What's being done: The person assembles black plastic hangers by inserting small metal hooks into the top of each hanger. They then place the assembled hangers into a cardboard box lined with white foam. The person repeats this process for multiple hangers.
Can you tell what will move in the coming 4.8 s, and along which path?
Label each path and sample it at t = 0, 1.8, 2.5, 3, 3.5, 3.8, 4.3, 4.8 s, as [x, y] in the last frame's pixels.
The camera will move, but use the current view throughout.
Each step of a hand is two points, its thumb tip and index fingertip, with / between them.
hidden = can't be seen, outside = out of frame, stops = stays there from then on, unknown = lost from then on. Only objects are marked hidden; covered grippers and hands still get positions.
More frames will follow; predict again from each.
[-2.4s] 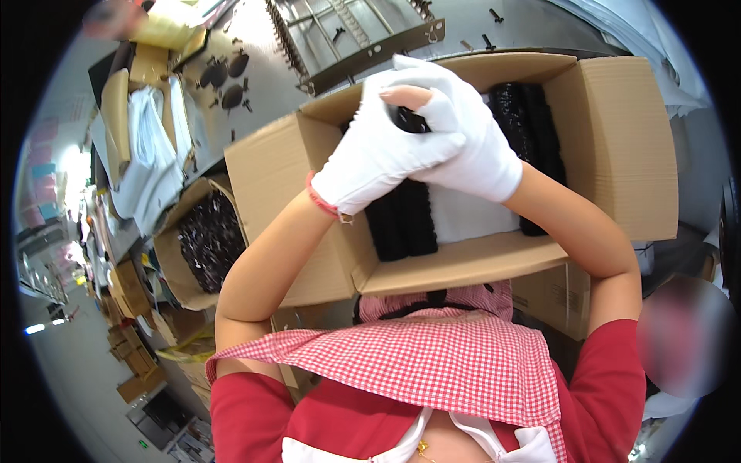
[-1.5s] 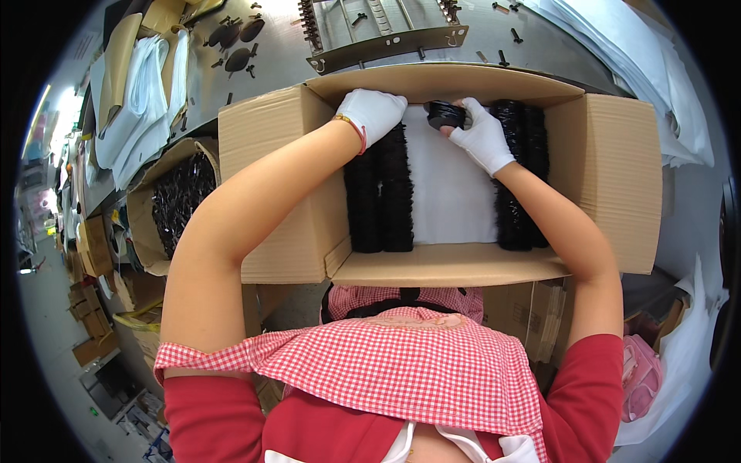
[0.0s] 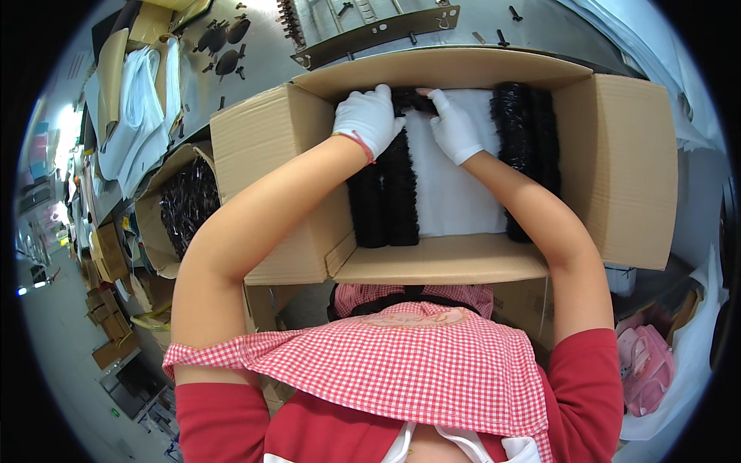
stack of dark lenses: [415, 101] [419, 98] [467, 110] [480, 195] [443, 203] [412, 208] [475, 214] [444, 227]
left hand: [401, 121]/[377, 100] [367, 123]/[385, 96] [412, 137]/[398, 112] [429, 218]/[438, 192] [437, 167]/[437, 161] [391, 165]/[422, 168] [442, 182]/[437, 176] [425, 188]/[420, 172]
right hand: [433, 115]/[422, 91] [436, 109]/[421, 92] [472, 121]/[475, 97] [492, 202]/[487, 175] [468, 224]/[465, 168] [564, 27]/[563, 20] [474, 219]/[475, 203] [447, 242]/[446, 221]

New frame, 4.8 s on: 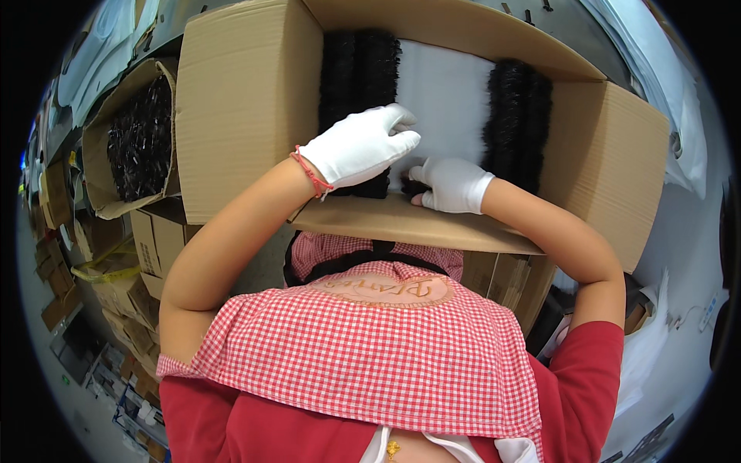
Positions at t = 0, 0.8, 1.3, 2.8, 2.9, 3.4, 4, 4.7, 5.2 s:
stack of dark lenses: [415, 185] [407, 182] [456, 139] [299, 182] [283, 176] [385, 146] [428, 186] [413, 192] [417, 199]
white liner sheet: hidden hidden hidden [609, 2] [506, 77] [433, 97] [433, 106] [448, 91] [447, 109]
left hand: [412, 136]/[406, 120] [411, 161]/[402, 133] [454, 106]/[463, 117] [259, 149]/[313, 141] [245, 138]/[301, 133] [407, 116]/[408, 121] [402, 122]/[408, 97] [407, 157]/[416, 136] [380, 156]/[379, 109]
right hand: [415, 201]/[416, 180] [413, 185]/[417, 169] [567, 31]/[564, 26] [606, 92]/[613, 72] [546, 154]/[556, 138] [479, 144]/[454, 103] [434, 189]/[429, 172] [423, 197]/[411, 179] outside

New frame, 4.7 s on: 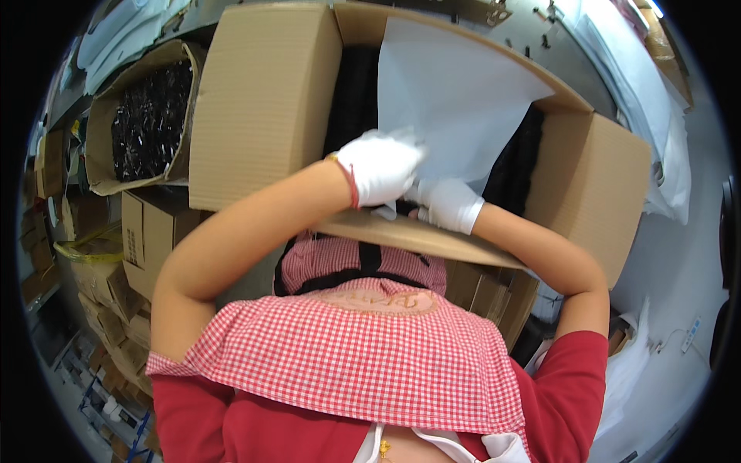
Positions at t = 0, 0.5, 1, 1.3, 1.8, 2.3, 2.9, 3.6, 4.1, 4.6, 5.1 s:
empty metal rack: [469, 9] outside hidden hidden [94, 66] [94, 143] [128, 120] [524, 34] hidden hidden hidden
left hand: [408, 172]/[417, 153] [387, 165]/[391, 122] outside unknown
right hand: [416, 213]/[406, 196] outside unknown

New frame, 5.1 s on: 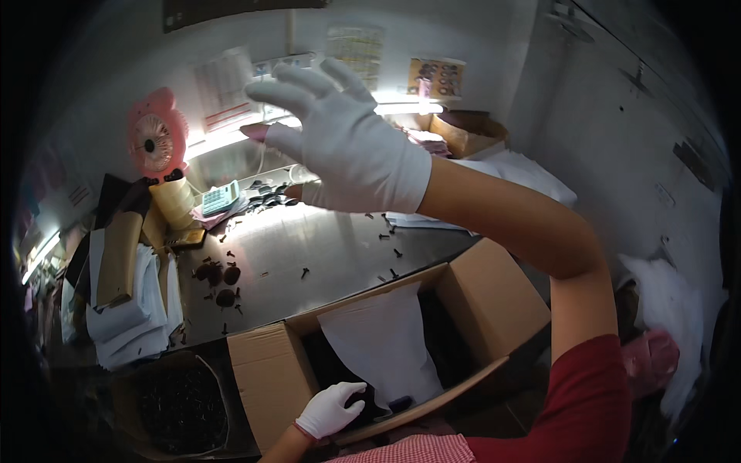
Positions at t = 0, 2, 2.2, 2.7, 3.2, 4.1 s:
metal rack loaded with dark lenses: hidden outside outside [521, 399] [316, 238] [304, 238]
right hand: [282, 189]/[249, 134] outside outside [532, 437]/[521, 415] [392, 145]/[341, 152] [357, 287]/[354, 276]

